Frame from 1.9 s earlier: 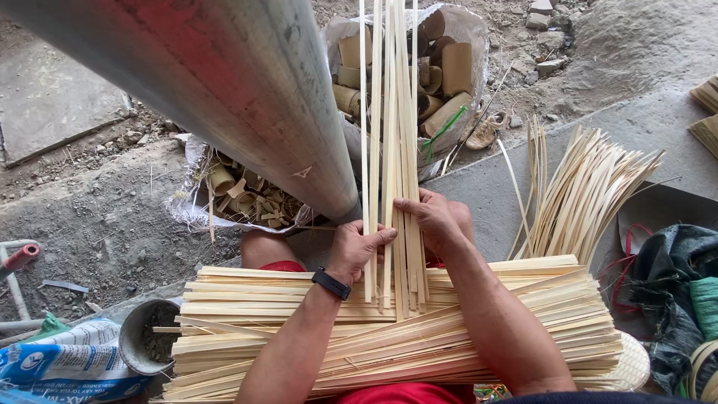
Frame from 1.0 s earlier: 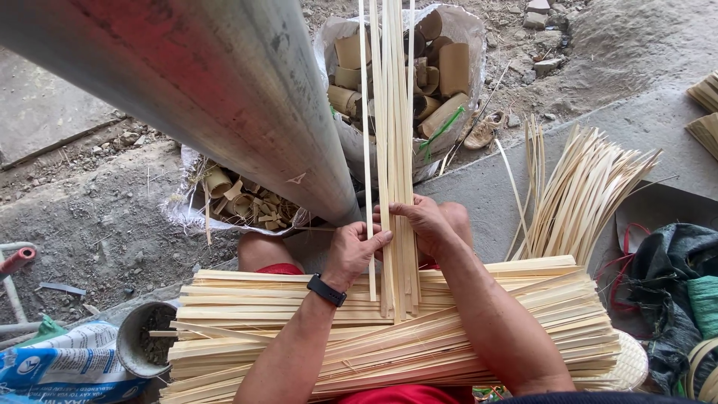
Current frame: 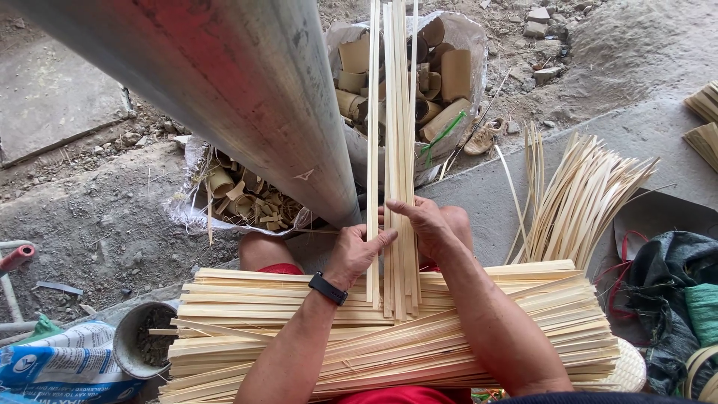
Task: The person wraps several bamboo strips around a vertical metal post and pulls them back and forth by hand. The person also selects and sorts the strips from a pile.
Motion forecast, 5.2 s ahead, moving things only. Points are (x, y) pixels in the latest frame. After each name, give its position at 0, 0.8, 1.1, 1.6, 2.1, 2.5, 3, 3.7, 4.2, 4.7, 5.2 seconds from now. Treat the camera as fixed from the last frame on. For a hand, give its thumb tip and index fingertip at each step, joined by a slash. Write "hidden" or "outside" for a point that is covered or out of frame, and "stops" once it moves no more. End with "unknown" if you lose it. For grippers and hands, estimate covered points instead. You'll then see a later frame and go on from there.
bundle of thin bamboo strips: (396, 151) (396, 155) (397, 158) (397, 157) (411, 141) (514, 122) (595, 139) (542, 177) (498, 162) (373, 111) (435, 120)
left hand: (392, 232)/(389, 240) (380, 219)/(386, 231) (401, 237)/(400, 248) (404, 242)/(379, 239) (405, 254)/(417, 257) (437, 268)/(453, 267) (471, 258)/(479, 243) (428, 322)/(457, 322) (253, 196)/(275, 180) (268, 151)/(283, 136) (248, 180)/(286, 156)
right hand: (389, 202)/(387, 203) (388, 200)/(388, 203) (405, 186)/(387, 200) (393, 198)/(388, 196) (399, 194)/(391, 185) (489, 137)/(484, 114) (496, 227)/(493, 215) (534, 163)/(540, 149) (487, 145)/(495, 158) (324, 74)/(316, 75) (438, 99)/(441, 87)

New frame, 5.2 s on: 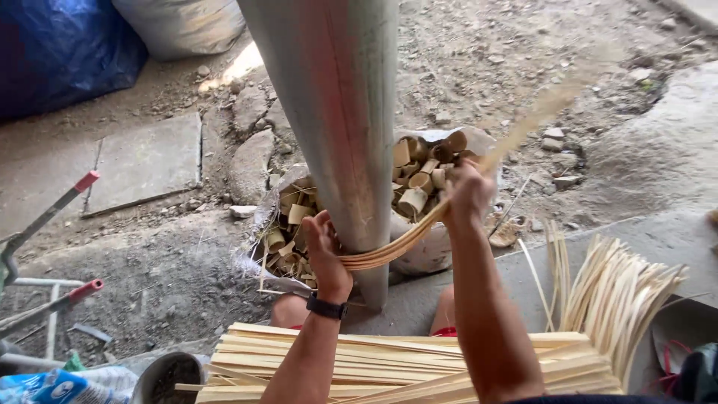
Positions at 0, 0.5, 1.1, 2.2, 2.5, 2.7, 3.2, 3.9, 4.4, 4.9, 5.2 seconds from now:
bundle of thin bamboo strips: (462, 189) (499, 216) (429, 195) (404, 237) (374, 256) (366, 260) (369, 271) (350, 262) (332, 252) (335, 265) (312, 243)
left hand: (302, 221)/(332, 205) (310, 238)/(303, 229) (302, 227)/(297, 219) (292, 235)/(285, 231) (318, 221)/(318, 206) (316, 216)/(312, 210) (311, 219)/(311, 228) (303, 231)/(299, 232) (296, 214)/(297, 225) (329, 227)/(330, 213) (293, 218)/(295, 230)
right hand: (463, 172)/(466, 162) (474, 199)/(493, 191) (437, 162)/(438, 147) (444, 200)/(459, 194) (368, 170)/(369, 167) (378, 171)/(377, 173) (434, 172)/(440, 167) (480, 178)/(492, 170) (464, 152)/(478, 147) (372, 172)/(366, 170) (454, 158)/(468, 145)

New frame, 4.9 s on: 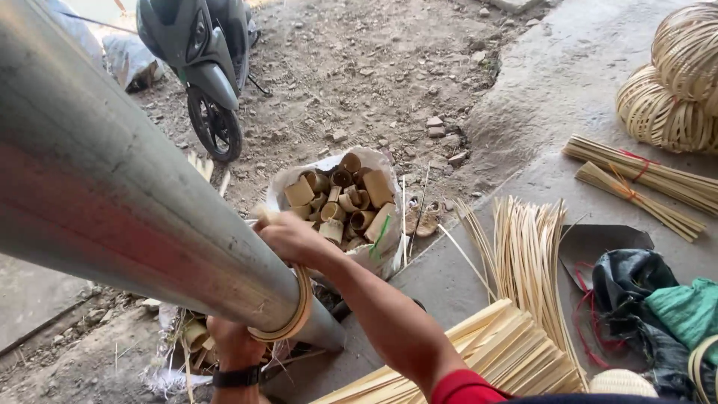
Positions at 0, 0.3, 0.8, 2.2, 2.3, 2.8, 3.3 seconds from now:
bundle of thin bamboo strips: (264, 334) (228, 324) (261, 337) (244, 301) (249, 307) (145, 313) (245, 359)
left hand: (246, 298)/(243, 283) (207, 303)/(212, 315) (235, 290)/(241, 288) (235, 238)/(252, 238) (246, 246)/(261, 243) (180, 298)/(192, 300) (433, 335)/(407, 321)
right hand: (267, 227)/(261, 227) (333, 190)/(339, 174) (284, 230)/(288, 257) (302, 277)/(293, 244) (302, 288)/(288, 258) (294, 300)/(301, 261) (434, 307)/(430, 302)

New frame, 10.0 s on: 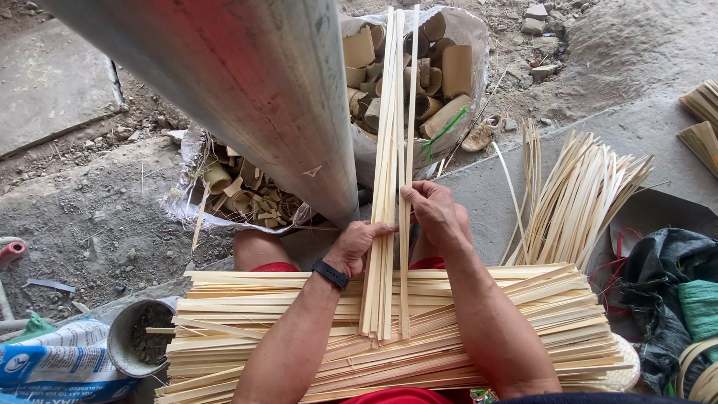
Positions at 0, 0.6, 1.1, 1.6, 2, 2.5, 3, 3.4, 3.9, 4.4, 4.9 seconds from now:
left hand: (393, 225)/(398, 228) (397, 229)/(394, 230) (399, 230)/(397, 228) (390, 225)/(388, 224) (385, 221)/(389, 221) (382, 217)/(385, 222) (393, 228)/(387, 226) (379, 218)/(381, 221) (389, 225)/(384, 225) (383, 219)/(379, 221) (381, 223)/(380, 221)
right hand: (403, 187)/(399, 191) (404, 189)/(401, 195) (397, 194)/(392, 197) stops

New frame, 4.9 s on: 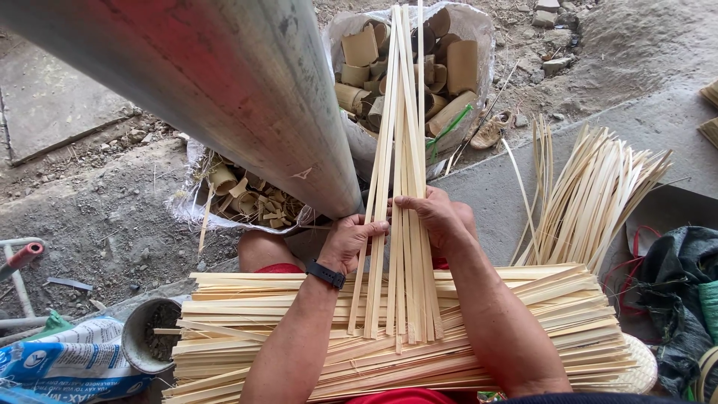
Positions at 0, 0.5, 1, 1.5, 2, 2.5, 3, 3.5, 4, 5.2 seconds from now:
bundle of thin bamboo strips: (402, 177) (403, 178) (400, 178) (403, 175) (405, 178) (402, 177) (405, 178) (402, 184) (414, 190) (500, 204)
left hand: (384, 223)/(384, 221) (386, 227)/(385, 228) (377, 212)/(385, 221) (381, 208)/(390, 214) (386, 204)/(384, 204) (394, 216)/(386, 216) (398, 214)/(387, 219) (411, 246)/(421, 251) (397, 289)/(415, 298) (405, 356)/(417, 385)
right hand: (398, 197)/(398, 195) (399, 198)/(398, 196) (393, 199)/(394, 196) (398, 198)/(392, 196) (396, 194)/(396, 193) (396, 194)/(396, 194) (395, 192)/(392, 194) (389, 194)/(389, 189) (404, 179)/(394, 170) (520, 152)/(529, 155)

